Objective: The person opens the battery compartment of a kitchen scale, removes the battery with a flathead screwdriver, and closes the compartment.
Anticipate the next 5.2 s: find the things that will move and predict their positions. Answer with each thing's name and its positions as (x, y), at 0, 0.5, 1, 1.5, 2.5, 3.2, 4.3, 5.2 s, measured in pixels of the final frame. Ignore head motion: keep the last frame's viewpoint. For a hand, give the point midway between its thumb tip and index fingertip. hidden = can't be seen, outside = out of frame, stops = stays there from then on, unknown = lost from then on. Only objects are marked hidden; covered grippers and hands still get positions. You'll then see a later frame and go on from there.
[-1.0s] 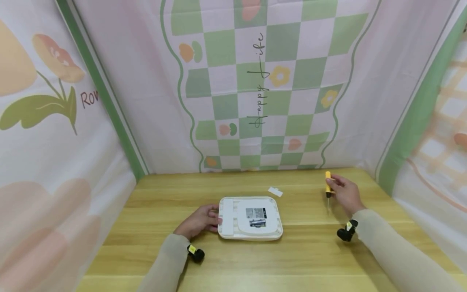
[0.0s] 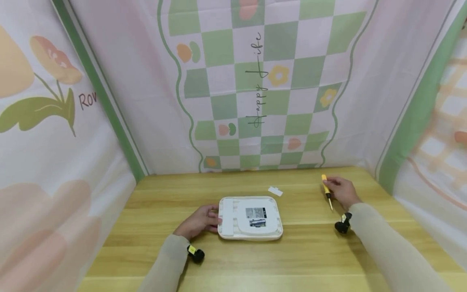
right hand: (334, 180) (332, 184) (331, 186) (330, 187) (332, 184) (318, 181) (295, 194) (280, 209)

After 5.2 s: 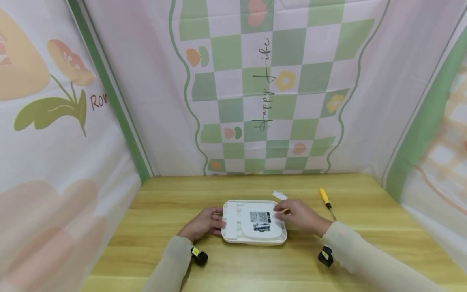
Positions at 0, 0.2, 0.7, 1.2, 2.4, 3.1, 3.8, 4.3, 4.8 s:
small dark battery: (261, 225) (261, 225) (261, 225) (261, 225) (260, 222) (263, 216) (270, 210) (280, 205) (293, 201)
right hand: (285, 213) (282, 215) (280, 220) (278, 225) (273, 219) (273, 212) (280, 204) (289, 197) (302, 193)

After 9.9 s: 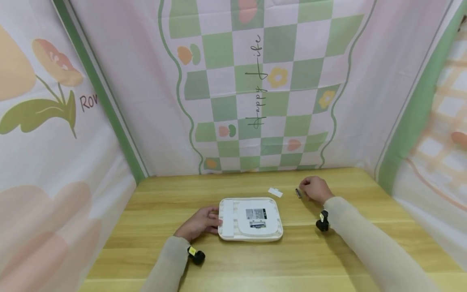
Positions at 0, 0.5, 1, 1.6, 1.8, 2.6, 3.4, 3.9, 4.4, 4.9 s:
right hand: (309, 186) (308, 188) (301, 191) (291, 197) (290, 198) (285, 204) (279, 214) (276, 217) (274, 221) (272, 223)

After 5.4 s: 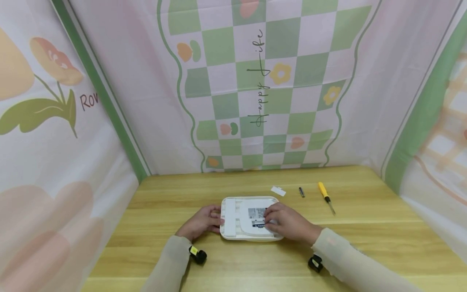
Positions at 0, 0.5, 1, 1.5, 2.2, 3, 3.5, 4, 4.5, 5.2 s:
small dark battery: (260, 225) (260, 224) (261, 222) (262, 220) (262, 216) (268, 213) (270, 213) (274, 212) (277, 210) (285, 207)
right hand: (275, 227) (274, 225) (273, 220) (272, 216) (272, 210) (275, 205) (277, 204) (279, 204) (282, 202) (291, 197)

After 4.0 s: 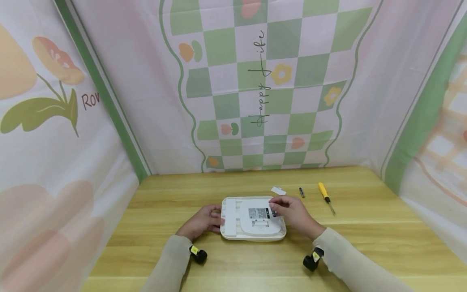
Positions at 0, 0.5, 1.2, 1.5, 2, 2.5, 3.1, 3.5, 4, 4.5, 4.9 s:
small dark battery: (274, 212) (277, 210) (285, 207) (289, 206) (294, 205) (298, 202) (301, 202) stops
right hand: (279, 204) (283, 202) (291, 197) (294, 197) (301, 195) (305, 194) stops

